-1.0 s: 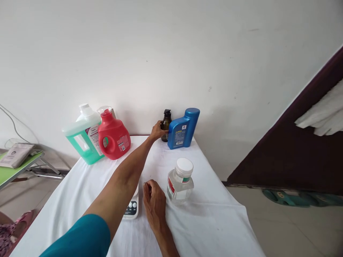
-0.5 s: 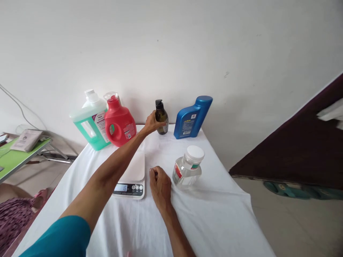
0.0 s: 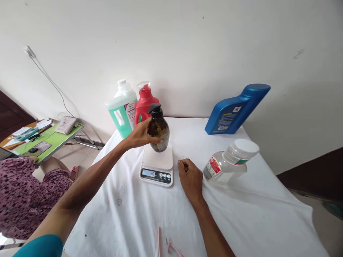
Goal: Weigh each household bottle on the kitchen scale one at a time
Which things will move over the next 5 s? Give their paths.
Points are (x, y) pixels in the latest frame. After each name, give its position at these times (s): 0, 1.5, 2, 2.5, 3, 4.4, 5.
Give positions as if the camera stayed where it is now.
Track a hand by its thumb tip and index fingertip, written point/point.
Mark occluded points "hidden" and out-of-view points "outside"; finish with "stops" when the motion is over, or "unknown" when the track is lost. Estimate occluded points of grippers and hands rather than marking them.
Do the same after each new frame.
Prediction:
dark olive pump bottle: (159, 131) (156, 137) (156, 137) (156, 137) (156, 137) (123, 127) (123, 130)
left hand: (162, 141)/(161, 127) (130, 143)/(136, 148) (133, 143)/(137, 149) (135, 145)/(138, 151) (138, 147)/(138, 151) (132, 131)/(123, 127) (130, 135)/(118, 128)

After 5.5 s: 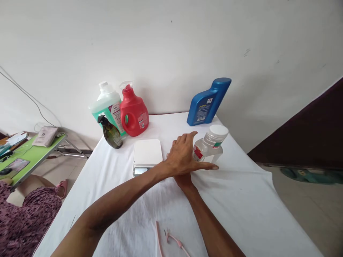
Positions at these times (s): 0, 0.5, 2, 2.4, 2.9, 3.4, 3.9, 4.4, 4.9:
clear bottle with white cap: (209, 147) (185, 127) (144, 138) (144, 138) (144, 138) (144, 138) (144, 138) (134, 139) (120, 142)
left hand: (219, 168)/(201, 136) (198, 141)/(184, 126) (125, 143)/(126, 153) (126, 143)/(127, 153) (127, 143)/(128, 153) (126, 143)/(128, 153) (138, 149)/(130, 132) (142, 140)/(129, 134) (127, 144)/(115, 138)
right hand: (163, 139)/(166, 147) (167, 150)/(169, 158) (164, 156)/(168, 162) stops

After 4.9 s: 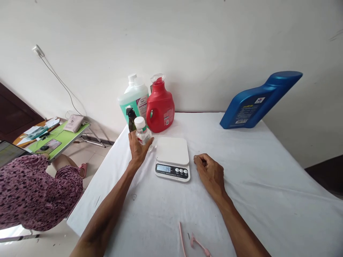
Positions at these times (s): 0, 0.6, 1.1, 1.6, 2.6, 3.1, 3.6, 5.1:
blue motor oil bottle: (253, 104) (253, 104) (260, 103) (260, 104) (172, 133) (174, 132) stops
left hand: (151, 138)/(139, 131) (167, 132)/(145, 117) (271, 98)/(248, 92) (268, 102)/(250, 99) (175, 132)/(165, 122) (170, 135)/(162, 125) (144, 147)/(148, 149) (172, 147)/(157, 129)

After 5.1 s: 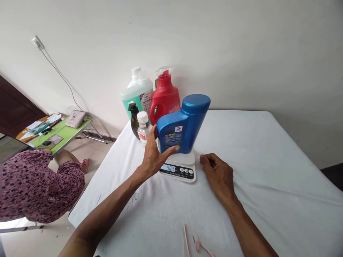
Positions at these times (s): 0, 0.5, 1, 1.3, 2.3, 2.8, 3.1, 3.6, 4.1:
blue motor oil bottle: (180, 128) (169, 133) (121, 142) (124, 139) stops
red OMO detergent jug: (165, 99) (165, 99) (165, 99) (165, 99) (165, 99) (170, 104) (173, 108) (188, 109) (212, 97)
left hand: (178, 146)/(161, 126) (171, 141)/(159, 131) (124, 147)/(117, 141) (127, 143)/(121, 139) (152, 157)/(148, 170) (152, 154)/(152, 167) (153, 155)/(153, 168) stops
right hand: (201, 157)/(201, 164) (202, 157)/(202, 165) (200, 157)/(201, 165) (200, 157)/(201, 164) (173, 120)/(176, 124) unknown

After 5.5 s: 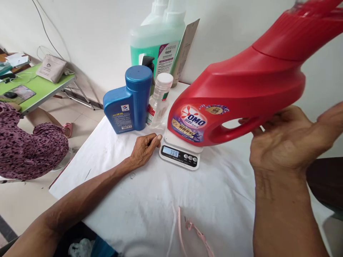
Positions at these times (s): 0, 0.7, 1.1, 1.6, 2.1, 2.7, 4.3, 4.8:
red OMO detergent jug: (237, 97) (230, 98) (230, 98) (230, 98) (230, 98) (230, 98) hidden hidden

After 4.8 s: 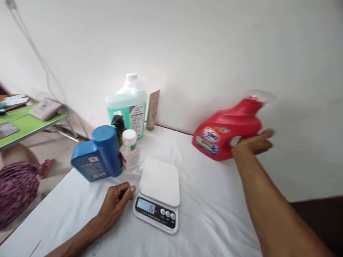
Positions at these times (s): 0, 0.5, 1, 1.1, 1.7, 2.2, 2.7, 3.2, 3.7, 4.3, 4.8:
clear bottle with white cap: (130, 153) (130, 153) (129, 154) (130, 154) (141, 148) (171, 163) (169, 166) (165, 165) stops

